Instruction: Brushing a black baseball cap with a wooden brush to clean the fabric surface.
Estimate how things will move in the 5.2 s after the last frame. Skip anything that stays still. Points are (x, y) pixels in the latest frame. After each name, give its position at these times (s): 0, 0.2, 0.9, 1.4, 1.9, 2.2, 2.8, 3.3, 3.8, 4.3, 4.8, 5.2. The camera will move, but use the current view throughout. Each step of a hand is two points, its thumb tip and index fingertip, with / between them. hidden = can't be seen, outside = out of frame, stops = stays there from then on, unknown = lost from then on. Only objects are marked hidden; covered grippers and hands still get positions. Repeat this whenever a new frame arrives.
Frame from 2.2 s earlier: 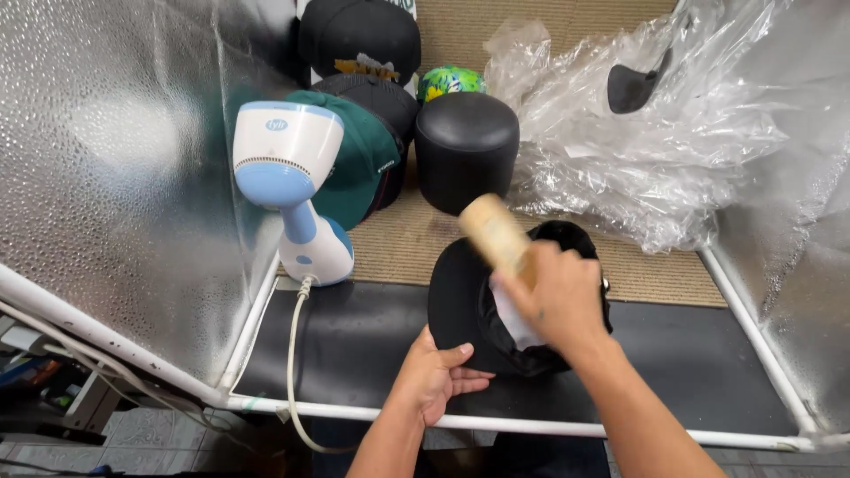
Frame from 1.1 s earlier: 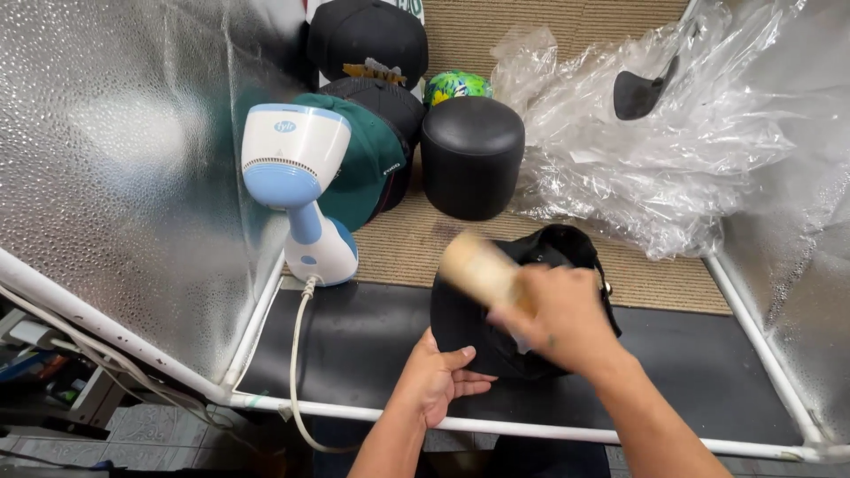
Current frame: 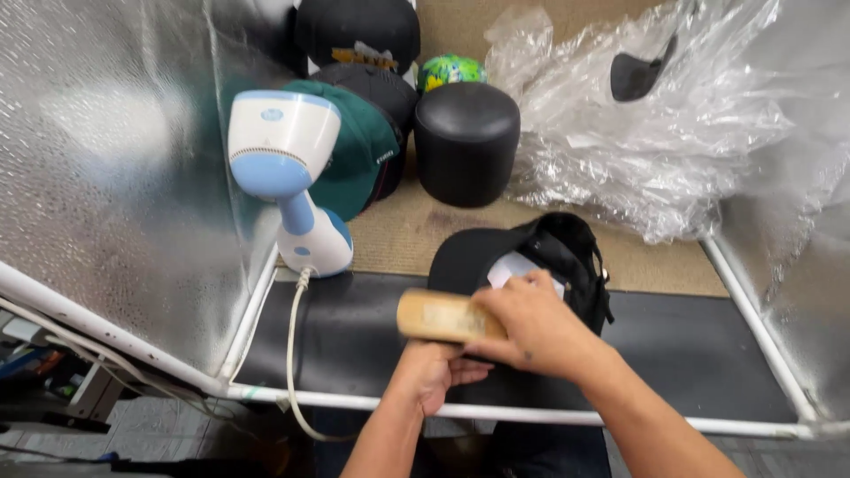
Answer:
black baseball cap with white lining: (518, 285) (512, 294) (514, 306) (465, 272) (465, 271) (471, 272) (484, 286) (491, 274) (471, 272) stops
wooden brush: (452, 319) (513, 227) (511, 259) (533, 292) (493, 331) (520, 304) (507, 286) (515, 213) (565, 263) (500, 328) (580, 271) (576, 280)
left hand: (472, 344)/(478, 331) (471, 338)/(459, 318) (468, 271)/(463, 253) (442, 302)/(415, 300) (433, 303)/(443, 300) (448, 311)/(455, 300) (440, 315)/(440, 297) (454, 312)/(456, 294) (440, 304)/(449, 299) (435, 300)/(445, 298) stops
right hand: (465, 349)/(477, 309) (509, 263)/(542, 257) (516, 291)/(539, 257) (537, 333)/(558, 301) (503, 365)/(522, 337) (527, 338)/(546, 305) (515, 285)/(507, 279) (517, 233)/(532, 215) (559, 294)/(574, 255) (518, 362)/(520, 310) (566, 302)/(602, 281) (564, 315)/(602, 290)

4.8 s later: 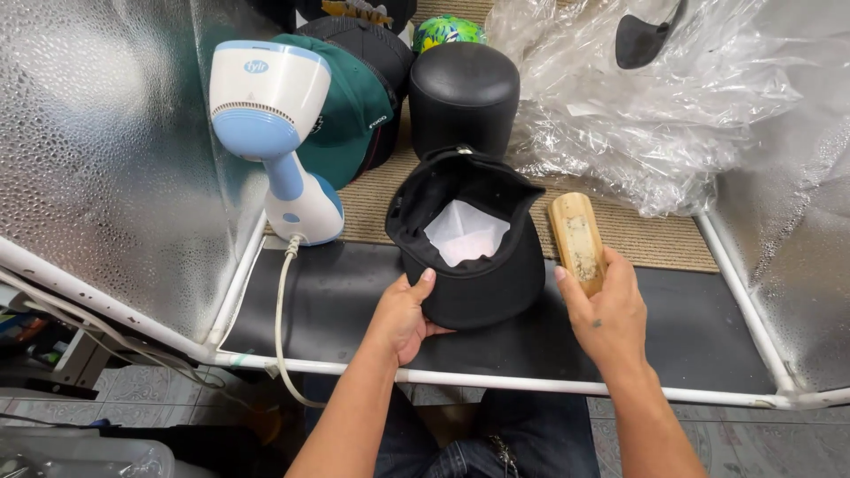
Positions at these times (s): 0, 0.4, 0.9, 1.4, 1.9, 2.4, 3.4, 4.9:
wooden brush: (578, 243) (573, 252) (483, 327) (569, 248) (495, 313) (553, 253) (533, 265) (570, 246)
right hand: (563, 274)/(599, 253) (560, 286)/(599, 262) (495, 361)/(502, 316) (552, 281)/(596, 259) (503, 353)/(519, 305) (551, 290)/(580, 262) (534, 301)/(560, 271) (560, 283)/(599, 254)

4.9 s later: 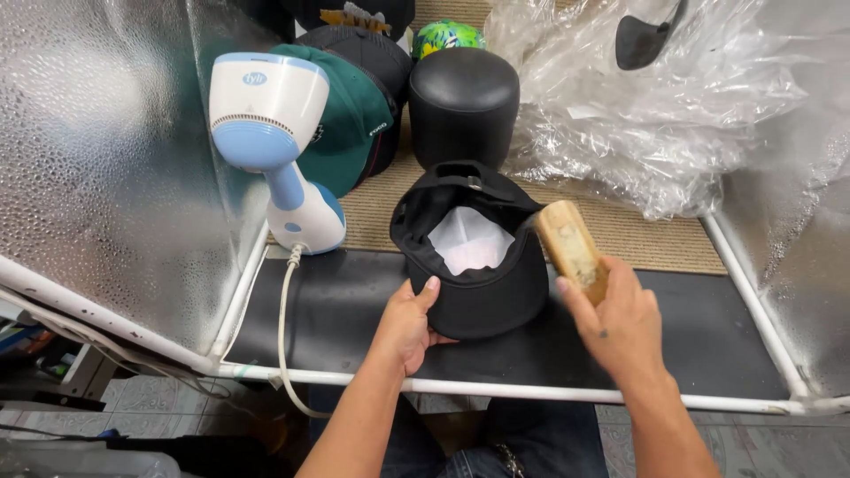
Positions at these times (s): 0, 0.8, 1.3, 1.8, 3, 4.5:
wooden brush: (572, 251) (501, 294) (543, 272) (541, 266) (511, 302) (495, 278)
left hand: (433, 276)/(442, 275) (433, 275)/(440, 272) (431, 276)/(443, 272) (433, 275)/(446, 271) (434, 276)/(440, 272) (448, 284)/(458, 277)
right hand: (562, 289)/(602, 258) (507, 335)/(531, 298) (546, 307)/(570, 279) (540, 307)/(565, 278) (521, 337)/(538, 301) (501, 282)/(504, 266)

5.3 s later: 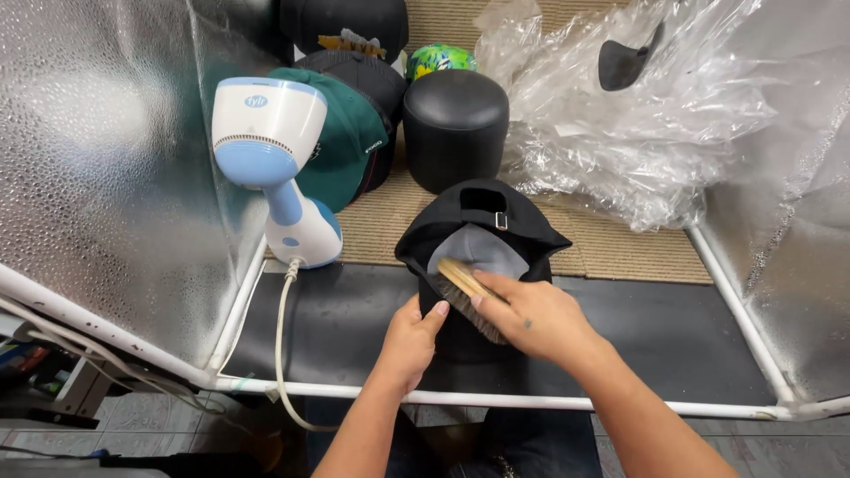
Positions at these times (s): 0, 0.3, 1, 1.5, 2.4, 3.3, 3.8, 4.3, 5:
black baseball cap with white lining: (479, 267) (480, 267) (487, 270) (494, 272) (482, 284) stops
wooden brush: (473, 297) (467, 297) (515, 233) (472, 296) (503, 276) (503, 290) (498, 302) (480, 308) (477, 315)
left hand: (445, 299)/(449, 289) (443, 301)/(447, 289) (440, 302)/(442, 295) (440, 302)/(447, 305) (436, 303)/(440, 313) (428, 296)/(434, 307) (426, 309)/(433, 301) (436, 312)/(442, 306) (428, 305)/(431, 299)
right hand: (479, 296)/(478, 277) (475, 299)/(474, 277) (526, 224)/(525, 216) (480, 291)/(464, 277) (505, 287)/(487, 258) (512, 301)/(496, 283) (503, 311)/(492, 291) (493, 309)/(481, 286) (490, 325)/(474, 300)

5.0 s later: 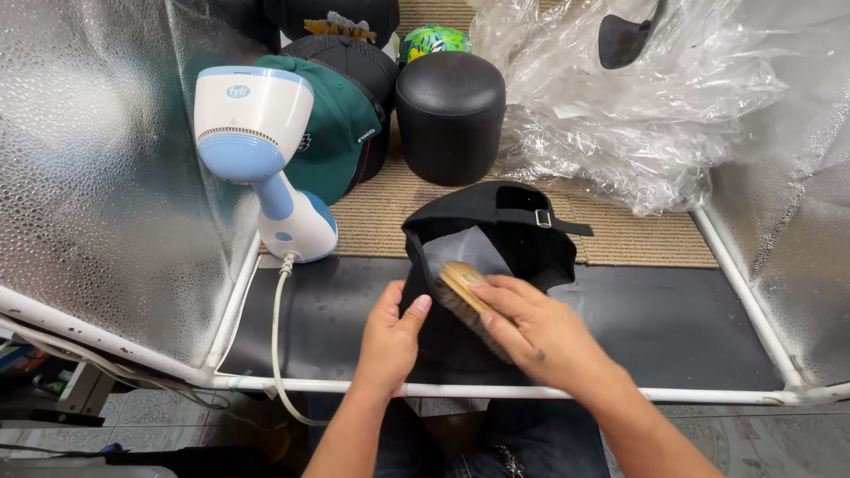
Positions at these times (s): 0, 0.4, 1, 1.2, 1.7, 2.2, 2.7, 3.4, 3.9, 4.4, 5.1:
black baseball cap with white lining: (483, 272) (477, 274) (474, 277) (461, 291) (461, 273) (458, 274) (453, 278) (450, 281) (455, 281) (449, 272) (451, 270)
wooden brush: (475, 305) (489, 282) (474, 291) (520, 261) (485, 272) (469, 301) (541, 274) (544, 277) (475, 293) (491, 277) (477, 311)
left hand: (425, 297)/(429, 290) (415, 273)/(421, 268) (408, 285)/(415, 282) (408, 280)/(414, 263) (409, 312)/(415, 287) (389, 301)/(390, 291) (385, 305)/(386, 295) (382, 308)/(383, 300) (388, 313)/(390, 297) (381, 317)/(381, 307) (385, 311)/(386, 301)
right hand: (489, 315)/(473, 291) (500, 291)/(489, 274) (490, 307)/(478, 284) (537, 260)/(528, 254) (500, 279)/(490, 254) (484, 335)/(471, 304) (542, 314)/(535, 283) (544, 309)/(547, 283) (492, 339)/(473, 304) (495, 321)/(484, 291) (495, 358)/(478, 330)

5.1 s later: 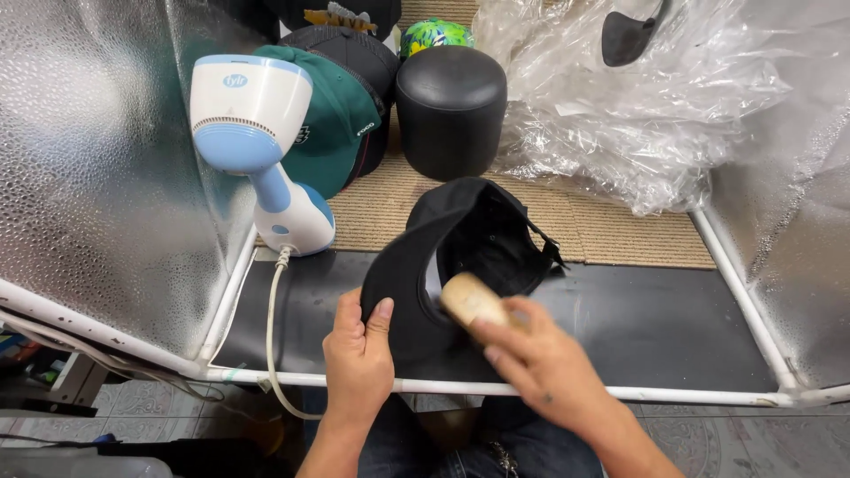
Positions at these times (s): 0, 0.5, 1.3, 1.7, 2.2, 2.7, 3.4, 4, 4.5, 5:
wooden brush: (477, 307) (547, 277) (463, 305) (510, 298) (476, 270) (512, 253) (494, 266) (535, 279) (467, 301) (531, 266)
right hand: (494, 354)/(477, 326) (549, 312)/(540, 288) (476, 345)/(460, 319) (527, 341)/(512, 317) (491, 314)/(477, 289) (512, 287)/(508, 263) (498, 304)/(489, 274) (536, 318)/(530, 289) (481, 341)/(467, 315) (531, 308)/(529, 279)

